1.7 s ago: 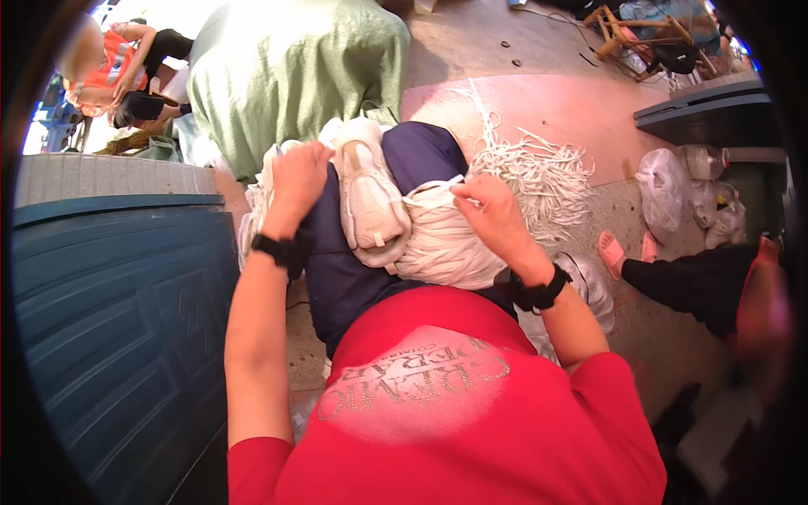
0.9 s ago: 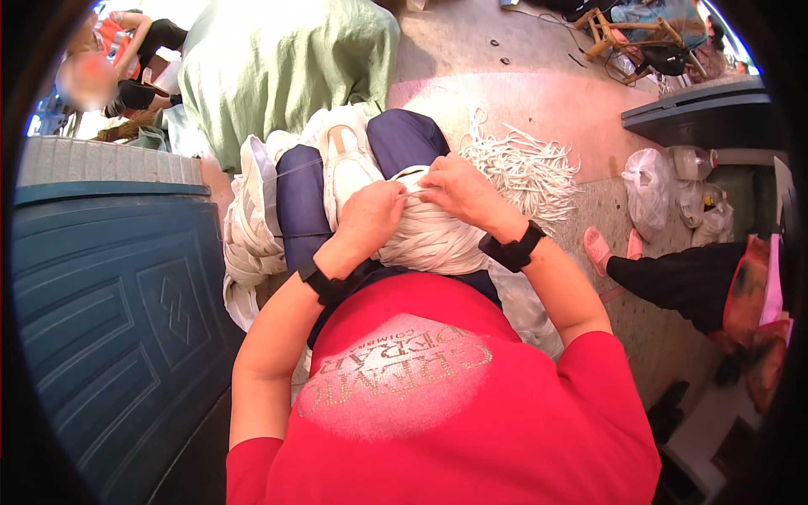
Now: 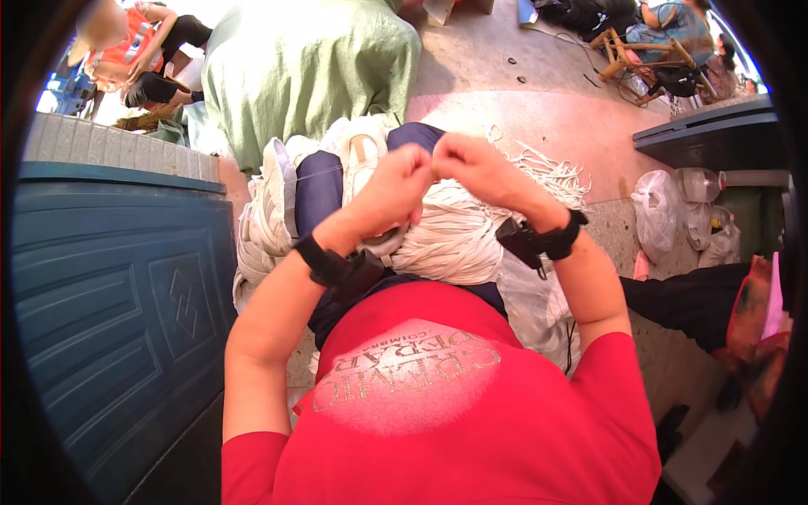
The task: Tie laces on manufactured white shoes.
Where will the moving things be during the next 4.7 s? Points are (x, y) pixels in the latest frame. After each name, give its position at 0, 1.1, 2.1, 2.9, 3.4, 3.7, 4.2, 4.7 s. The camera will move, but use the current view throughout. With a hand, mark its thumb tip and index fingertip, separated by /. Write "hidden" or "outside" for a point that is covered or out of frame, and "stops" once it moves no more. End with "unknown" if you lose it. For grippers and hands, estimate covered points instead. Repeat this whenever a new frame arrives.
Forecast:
white shoelace: (432, 164) (361, 179) (371, 170) (371, 169) (362, 172) (367, 168) (366, 165) (377, 159)
white sneaker: (365, 170) (365, 170) (368, 181) (370, 183) stops
left hand: (438, 167)/(435, 177) (352, 163)/(356, 175) (365, 188)/(357, 176) (359, 185)/(358, 175) (355, 180)/(357, 175) (366, 179)/(356, 180) (34, 277)/(37, 285) unknown
right hand: (439, 162)/(440, 165) (366, 178)/(377, 192) (386, 170)/(389, 172) (383, 171)/(383, 170) (370, 172)/(371, 172) (376, 166)/(370, 159) (617, 120)/(608, 112) (728, 108)/(717, 86)

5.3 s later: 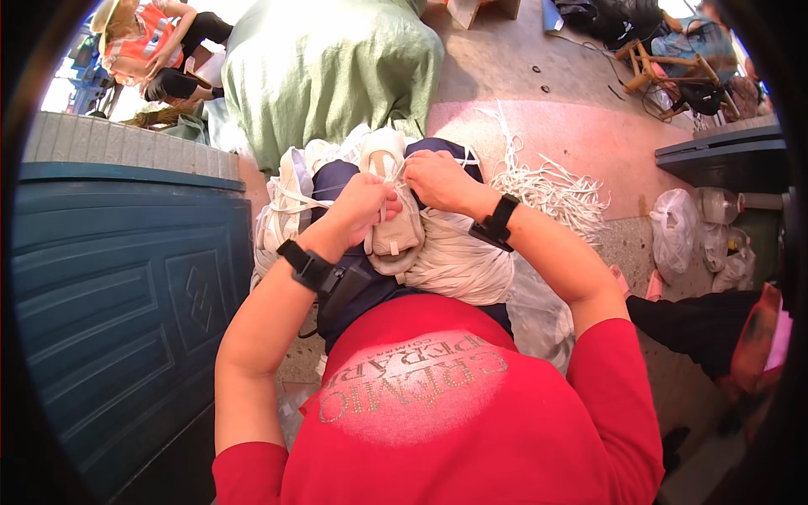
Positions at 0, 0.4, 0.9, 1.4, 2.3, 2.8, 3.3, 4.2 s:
white shoelace: (393, 184) (396, 183) (390, 186) (407, 180) (410, 183) (399, 184) (410, 197) (375, 179)
left hand: (395, 188)/(395, 192) (399, 182)/(401, 185) (376, 183)/(377, 174) (403, 196)/(391, 196) (331, 212)/(335, 200) (385, 184)/(387, 190) (396, 164)/(390, 165) (363, 191)/(362, 190)
right hand: (412, 183)/(411, 183) (414, 186)/(409, 179) (405, 195)/(416, 187) (414, 192)/(418, 191) (653, 297)/(650, 294) (516, 184)/(509, 187) (432, 255)/(446, 254) (386, 180)/(389, 177)

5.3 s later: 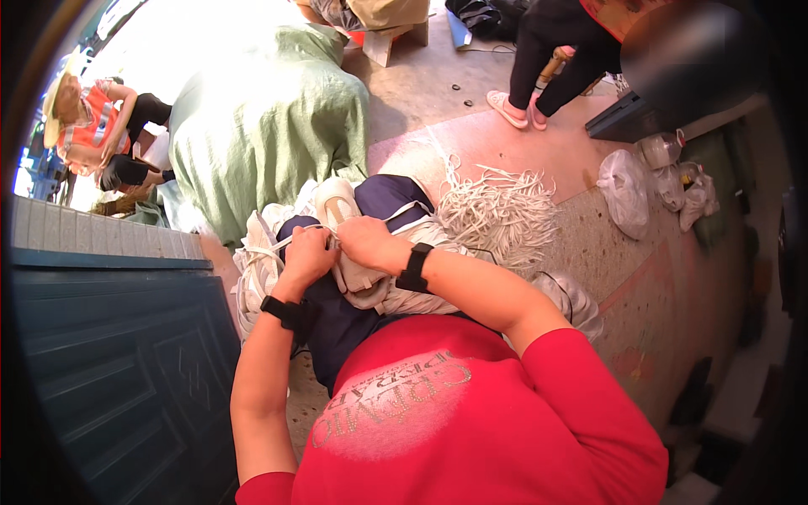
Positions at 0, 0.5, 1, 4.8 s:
white shoelace: (332, 234) (325, 230) (355, 234) (357, 196)
left hand: (333, 249)/(327, 246) (333, 246)/(332, 238) (422, 259)/(430, 250) (344, 222)/(348, 216)
right hand: (345, 242)/(348, 241) (342, 247)/(345, 247) (424, 218)/(422, 229) unknown

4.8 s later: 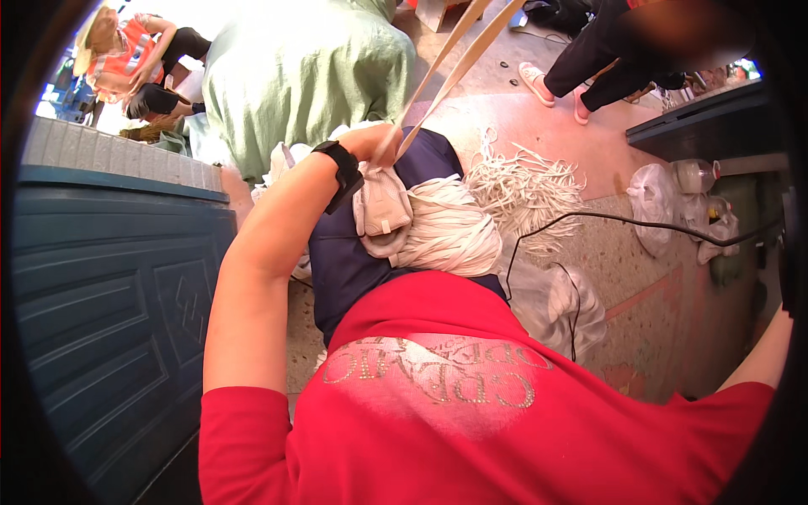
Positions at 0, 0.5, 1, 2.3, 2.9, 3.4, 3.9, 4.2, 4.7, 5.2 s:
white shoelace: (401, 136) (392, 153) (395, 132) (381, 168) (381, 167) (380, 169) (394, 162) (390, 163) (392, 155) (390, 168)
white sneaker: (381, 197) (383, 194) (385, 170) (385, 170) (385, 170) (385, 170) (389, 179) stops
left hand: (383, 159)/(388, 155) (393, 167)/(400, 159) (31, 272)/(31, 283) (358, 179)/(357, 183) (365, 179)/(358, 184) (366, 189)/(361, 184) (400, 133)/(402, 132) (406, 136)/(404, 130) (398, 129)/(393, 120) (359, 161)/(362, 154)

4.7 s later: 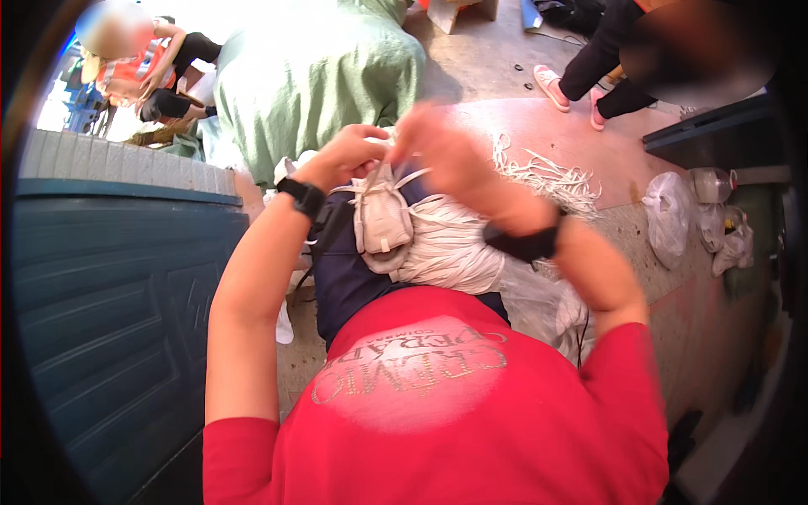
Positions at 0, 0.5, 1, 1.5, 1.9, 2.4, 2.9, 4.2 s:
left hand: (390, 153)/(387, 141) (354, 184)/(357, 176) (358, 192)/(362, 185) (351, 191)/(352, 188) (335, 196)/(332, 194) (374, 181)/(372, 173) (124, 186)/(128, 196) (351, 218)/(352, 217)

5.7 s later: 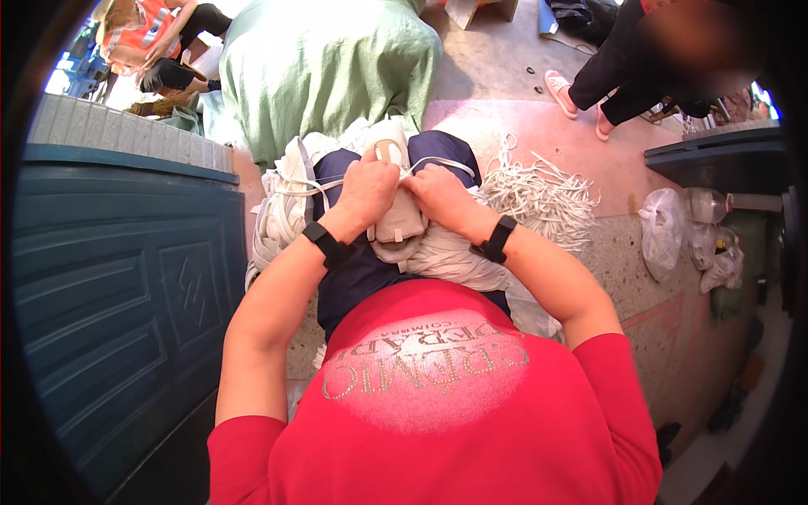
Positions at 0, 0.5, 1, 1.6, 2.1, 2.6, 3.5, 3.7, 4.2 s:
white shoelace: (403, 178) (394, 179) (397, 182) (380, 176) (390, 184) (398, 183) (392, 187) stops
left hand: (394, 183)/(387, 178) (401, 149)/(393, 146) (372, 179)/(378, 176) (351, 191)/(350, 190) (336, 179)/(336, 175) (174, 106)/(172, 125) (364, 201)/(369, 206) (358, 203)/(358, 206) (357, 198)/(354, 200)
right hand: (414, 192)/(412, 190) (432, 155)/(427, 155) unknown

